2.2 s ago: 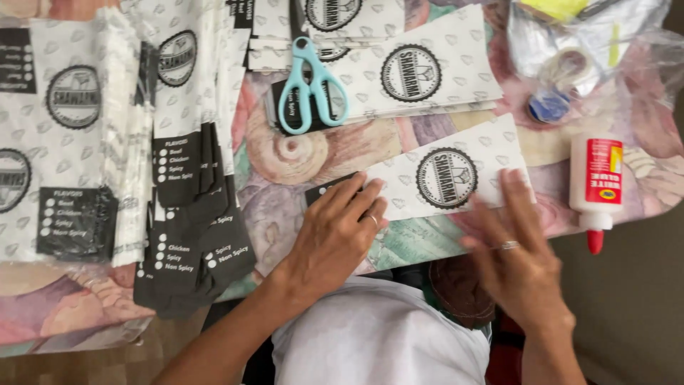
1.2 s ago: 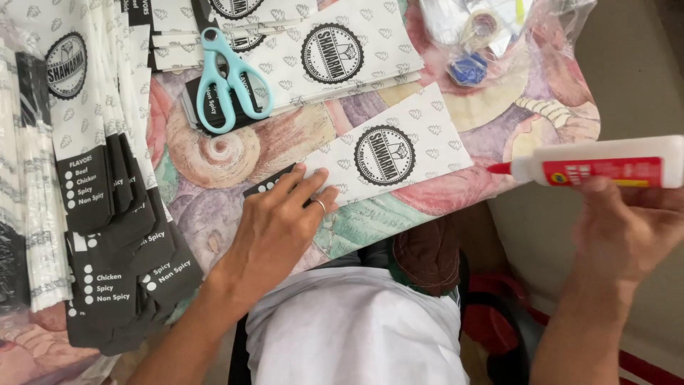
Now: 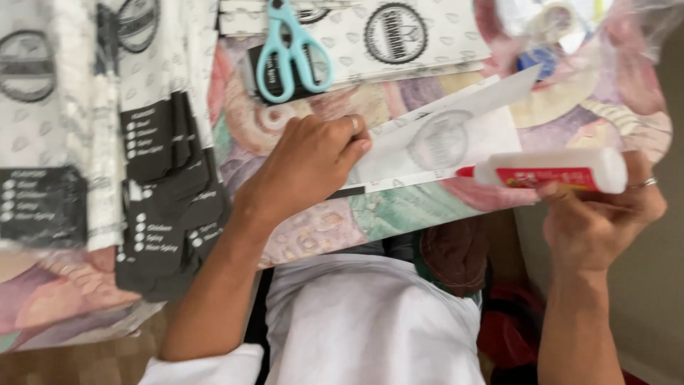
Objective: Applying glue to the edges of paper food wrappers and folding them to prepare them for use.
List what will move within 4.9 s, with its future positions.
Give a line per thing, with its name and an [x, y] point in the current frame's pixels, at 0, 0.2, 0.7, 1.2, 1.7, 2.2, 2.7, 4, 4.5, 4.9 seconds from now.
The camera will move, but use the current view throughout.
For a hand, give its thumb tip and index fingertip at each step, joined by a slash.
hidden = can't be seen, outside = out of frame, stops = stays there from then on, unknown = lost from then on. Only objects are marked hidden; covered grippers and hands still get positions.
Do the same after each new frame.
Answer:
white glue bottle with red tip: [550, 172] [454, 183] [445, 162] [582, 138] [576, 142] stops
printed shawarma paper wrapper: [411, 144] [412, 140] [417, 131] [417, 148] [414, 151] [384, 230] [161, 51] [149, 43] stops
printed shawarma paper wrapper: [374, 41] [374, 41] [374, 41] [374, 41] [374, 41] [374, 41] [376, 51] [412, 173] stops
left hand: [366, 141]/[354, 151] [368, 141]/[360, 152] [369, 149]/[369, 153] [376, 172]/[384, 166] [357, 237]/[340, 171] [374, 236]/[392, 218] [147, 81]/[148, 63] [360, 211]/[362, 202] [336, 209]/[344, 206] [341, 206]/[346, 203]
right hand: [535, 180]/[581, 178] [447, 195]/[485, 188] [448, 171]/[466, 176] [594, 142]/[604, 114] [468, 220]/[513, 151] [476, 102]/[473, 95] [437, 73]/[410, 65] [490, 214]/[487, 203] [481, 202]/[478, 199] [480, 201]/[478, 201]

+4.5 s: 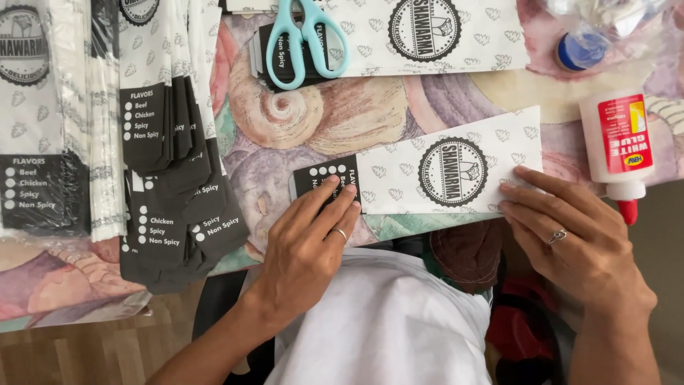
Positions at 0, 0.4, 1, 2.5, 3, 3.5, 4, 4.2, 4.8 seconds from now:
white glue bottle with red tip: [619, 144] [619, 144] [619, 144] [619, 144] [619, 144] [619, 144] [615, 142] outside [612, 204]
left hand: [346, 212]/[355, 209] [351, 210]/[357, 206] [355, 203]/[384, 197] [390, 188]/[387, 142] [391, 188]/[394, 142] [401, 196]/[396, 179] [397, 197]/[398, 188] [372, 179]/[382, 179] [379, 168]/[377, 158]
right hand: [506, 210]/[502, 208] [505, 209]/[503, 209] [476, 194]/[502, 188] [452, 203]/[455, 128] [461, 158]/[465, 135] [519, 196]/[506, 187] [614, 177]/[680, 125] outside [582, 214]/[635, 210]

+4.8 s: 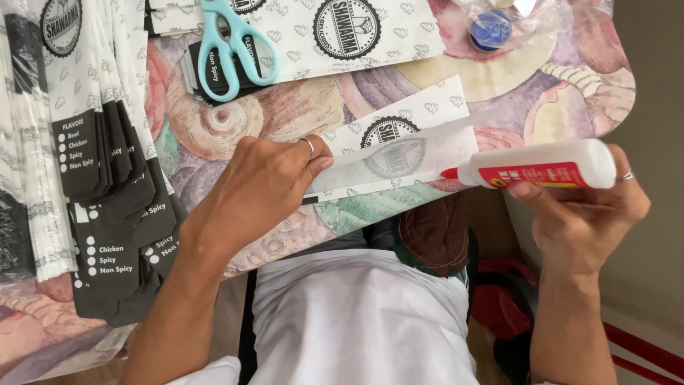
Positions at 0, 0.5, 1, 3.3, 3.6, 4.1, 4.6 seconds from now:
white glue bottle with red tip: [537, 169] [546, 171] [468, 180] hidden [546, 104] stops
printed shawarma paper wrapper: [374, 158] [370, 159] [363, 159] [90, 52] [94, 59] [65, 41] [62, 55]
printed shawarma paper wrapper: [326, 34] [326, 34] [326, 34] [326, 34] [326, 34] [335, 50] [387, 150]
left hand: [324, 168]/[322, 159] [325, 162]/[317, 161] [326, 151]/[314, 161] [48, 90]/[44, 75] [84, 109]/[70, 54] [145, 67]/[54, 40] [305, 181]/[326, 163]
right hand: [515, 183]/[558, 172] [525, 178]/[571, 176] [450, 191]/[488, 179] [438, 89]/[444, 78] [390, 82]/[377, 57] [404, 66]/[382, 70] [471, 175]/[440, 171]

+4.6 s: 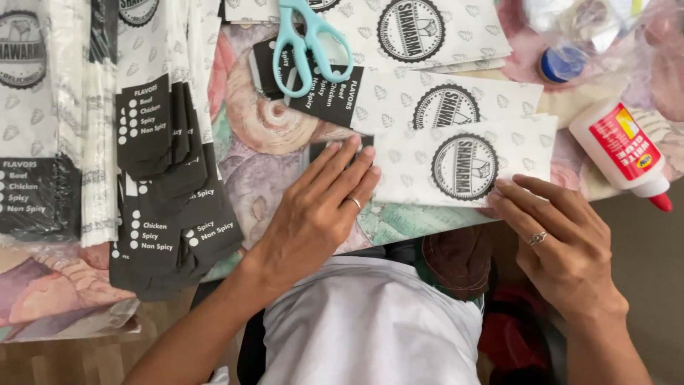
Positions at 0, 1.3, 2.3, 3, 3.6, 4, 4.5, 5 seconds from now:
left hand: [354, 187]/[378, 172] [371, 199]/[377, 186] [366, 191]/[371, 189] [367, 193]/[383, 189] [388, 204]/[377, 208] [393, 175]/[417, 127] [401, 180]/[417, 124] [407, 180]/[422, 121]
right hand: [526, 207]/[493, 197] [514, 197]/[510, 191] [516, 196]/[512, 192] [517, 201]/[509, 191] [448, 195]/[469, 197] [433, 191]/[430, 146] [507, 150]/[499, 115] [481, 144]/[492, 100]

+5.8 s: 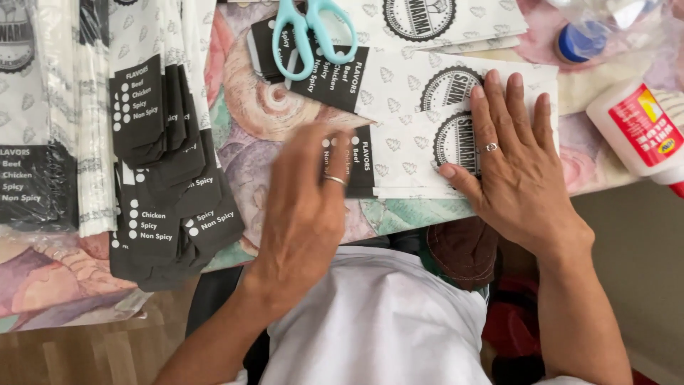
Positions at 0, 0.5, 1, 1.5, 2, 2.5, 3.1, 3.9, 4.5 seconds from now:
white glue bottle with red tip: [641, 135] [641, 135] outside [675, 193] [509, 193] [375, 185] [479, 228] [516, 251] [509, 249]
printed shawarma paper wrapper: [440, 150] [448, 147] [455, 149] [449, 151] [445, 140] [446, 129] [446, 150] [423, 133] [137, 33]
printed shawarma paper wrapper: [422, 194] [422, 194] [422, 194] [422, 194] [422, 194] [422, 194] [422, 194] [439, 174] [436, 159]
left hand: [336, 175]/[346, 139] [364, 180]/[382, 171] [376, 165]/[378, 160] [368, 154]/[369, 154] [365, 140]/[363, 147] [360, 138]/[367, 144] [370, 196]/[381, 182] [363, 123]/[353, 122] [164, 81]/[150, 42]
right hand: [443, 168]/[477, 90] [625, 138]/[657, 85] outside [633, 201]/outside [485, 202]/[526, 190] [372, 198]/[411, 202] [473, 239]/[471, 201] [516, 259]/[542, 228] [512, 258]/[526, 245]

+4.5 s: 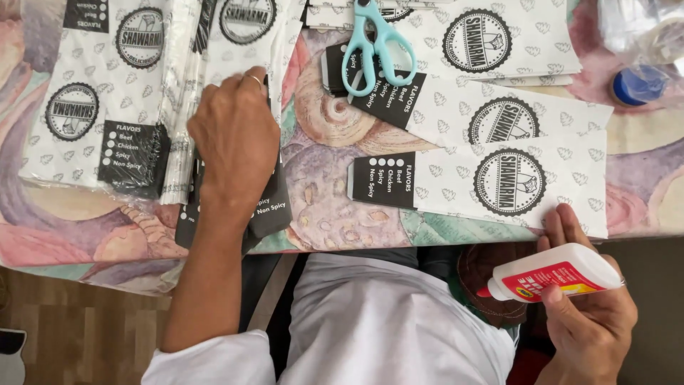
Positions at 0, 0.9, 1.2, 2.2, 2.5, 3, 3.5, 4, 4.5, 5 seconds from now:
white glue bottle with red tip: [550, 275] [549, 275] [601, 294] outside stops
printed shawarma paper wrapper: [483, 181] [483, 181] [495, 192] [484, 184] [484, 184] [485, 185] [478, 177] stops
left hand: [255, 88]/[250, 57] [253, 49]/[247, 8] [409, 173]/[411, 171] [396, 206]/[410, 200] [400, 207]/[408, 201] [404, 206]/[407, 206] [396, 190]/[422, 190] [392, 198]/[420, 196] [442, 182]/[475, 142] [447, 181]/[474, 138]
right hand: [552, 290]/[569, 277] [546, 290]/[564, 280] [614, 308]/[613, 254] [576, 231]/[575, 223] [575, 227]/[574, 226] [572, 225]/[577, 227] [564, 220]/[566, 217] [498, 209]/[503, 200] [492, 210]/[492, 152] [570, 161]/[580, 126]

